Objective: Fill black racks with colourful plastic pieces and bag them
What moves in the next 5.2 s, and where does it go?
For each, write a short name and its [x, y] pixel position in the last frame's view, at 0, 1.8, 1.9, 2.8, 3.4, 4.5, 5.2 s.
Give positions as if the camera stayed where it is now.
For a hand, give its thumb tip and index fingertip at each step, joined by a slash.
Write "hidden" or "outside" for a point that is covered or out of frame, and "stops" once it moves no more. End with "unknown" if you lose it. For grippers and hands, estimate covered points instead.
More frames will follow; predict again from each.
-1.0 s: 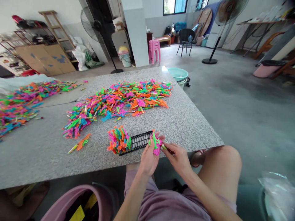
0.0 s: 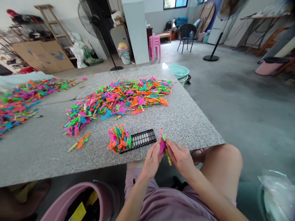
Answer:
green and pink plastic toy gun: [163, 145] [126, 129] [127, 130] hidden hidden hidden hidden
pink plastic toy gun: [141, 101] [141, 101] [141, 101] [141, 130] [132, 142] [131, 141] [127, 138]
left hand: [161, 145]/[165, 139] [125, 141]/[130, 129] [125, 141]/[130, 130] [129, 144]/[131, 135] [128, 143]/[130, 132] [128, 146]/[130, 133] [128, 148]/[129, 131]
right hand: [168, 149]/[162, 138] [131, 136]/[129, 136] unknown

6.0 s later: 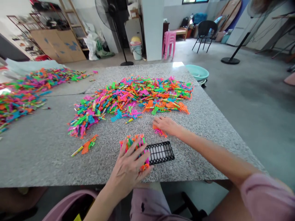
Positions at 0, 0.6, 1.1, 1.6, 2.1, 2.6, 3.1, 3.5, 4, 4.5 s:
orange and pink plastic toy gun: [160, 131] [169, 134] [152, 142] [149, 140] [147, 145] stops
green and orange plastic toy gun: hidden hidden hidden hidden hidden [161, 106] [161, 125] [196, 164] [195, 172] [191, 163]
left hand: [152, 164]/[151, 155] [152, 164]/[152, 154] [152, 162]/[152, 155] [152, 161]/[153, 154] [151, 162]/[153, 155] [150, 160]/[155, 151] [165, 175]/[164, 152] [190, 168]/[181, 154] [201, 180]/[198, 174] [189, 167]/[194, 168]
right hand: [161, 125]/[157, 125] [161, 142]/[164, 141] [150, 145]/[148, 145] [148, 143]/[147, 144] [148, 141]/[145, 141] [156, 118]/[153, 119] [165, 132]/[166, 127] [195, 180]/[194, 172] [196, 174]/[201, 176] [190, 161]/[194, 169]

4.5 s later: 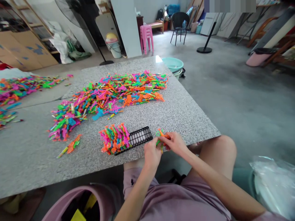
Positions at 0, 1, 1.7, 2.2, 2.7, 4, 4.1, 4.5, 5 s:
green and orange plastic toy gun: [160, 138] [164, 138] [166, 137] [166, 138] [164, 137] [135, 139] [134, 138] [129, 139] [126, 136]
left hand: [160, 142]/[164, 142] [163, 142]/[167, 143] [164, 141]/[168, 142] [170, 141]/[169, 140] [167, 136]/[167, 138] [125, 140]/[130, 136] [125, 141]/[130, 136] [123, 140]/[128, 132] [128, 140]/[128, 131]
right hand: [158, 137]/[164, 143] [162, 137]/[168, 142] [162, 136]/[169, 140] [168, 136]/[172, 140] [170, 146]/[170, 144] [135, 146]/[136, 145] [135, 145]/[136, 146] [134, 144]/[133, 142] [135, 139]/[134, 134]

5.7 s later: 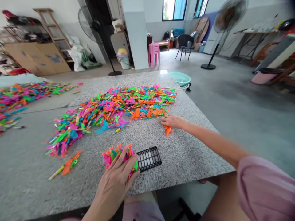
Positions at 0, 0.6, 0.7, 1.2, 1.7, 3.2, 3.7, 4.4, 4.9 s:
orange plastic toy gun: [168, 128] [141, 145] [141, 149] [133, 146] [133, 146] hidden hidden hidden hidden
orange plastic toy gun with pink part: hidden hidden hidden [156, 111] [160, 135] [139, 163] [137, 162] stops
green and orange plastic toy gun: hidden hidden hidden hidden [165, 133] [177, 136] [177, 136] [175, 131] [174, 137]
left hand: [135, 168]/[137, 156] [137, 168]/[140, 156] [137, 168]/[140, 156] [135, 165]/[139, 155] [136, 166]/[138, 156] [138, 168]/[140, 155] [141, 169]/[141, 155] [138, 166]/[140, 153] [139, 168]/[141, 155]
right hand: [167, 121]/[165, 124] [139, 154]/[138, 151] [139, 154]/[137, 151] [155, 122]/[151, 115] [168, 136]/[165, 132] [144, 165]/[142, 163] [141, 165]/[139, 160] [173, 139]/[177, 134] [167, 146]/[168, 147]

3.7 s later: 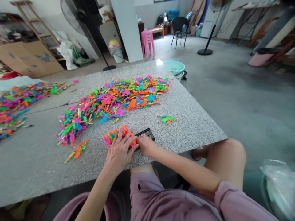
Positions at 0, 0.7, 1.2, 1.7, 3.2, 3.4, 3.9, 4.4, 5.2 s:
green and orange plastic toy gun: [168, 118] [166, 116] [164, 120] [134, 131] hidden hidden hidden hidden hidden
blue and orange plastic toy gun: [145, 102] [145, 102] [145, 102] [145, 102] [147, 113] [151, 132] [140, 139] [136, 141] hidden
green and orange plastic toy gun: hidden hidden hidden hidden hidden hidden [145, 108] [145, 108] [156, 117]
right hand: [139, 146]/[137, 143] [166, 124]/[169, 119] [161, 129]/[162, 130] [138, 135]/[135, 134] [155, 118]/[153, 116] [149, 142]/[149, 138] [143, 144]/[142, 143] [144, 134]/[142, 131] [156, 113]/[156, 116]

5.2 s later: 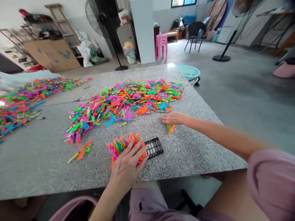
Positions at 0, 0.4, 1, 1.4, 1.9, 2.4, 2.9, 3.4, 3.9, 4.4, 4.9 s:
green and orange plastic toy gun: [170, 128] [159, 139] [145, 140] [145, 140] [145, 140] hidden hidden hidden hidden hidden hidden
blue plastic toy gun: hidden hidden [164, 108] [168, 118] [167, 123] [158, 146] [150, 150] [149, 149] [150, 154] [149, 151] [149, 151]
blue and green plastic toy gun: hidden hidden hidden [165, 107] [165, 107] [165, 107] [165, 107] [165, 107] [165, 107] [165, 107] [161, 118]
left hand: [145, 157]/[148, 146] [146, 157]/[148, 146] [146, 153]/[148, 143] [145, 152]/[149, 142] [147, 155]/[151, 146] [147, 154]/[150, 146] [146, 155]/[151, 138] [145, 156]/[149, 139] [145, 157]/[147, 137] [151, 156]/[150, 145] [148, 155]/[149, 145]
right hand: [168, 121]/[167, 124] [154, 144]/[152, 140] [152, 132]/[149, 126] [169, 124]/[168, 123] [170, 126]/[169, 125] [154, 155]/[154, 153] [153, 157]/[152, 156] [153, 159]/[150, 145] [149, 160]/[147, 142] [161, 123]/[158, 111] [168, 120]/[166, 120]

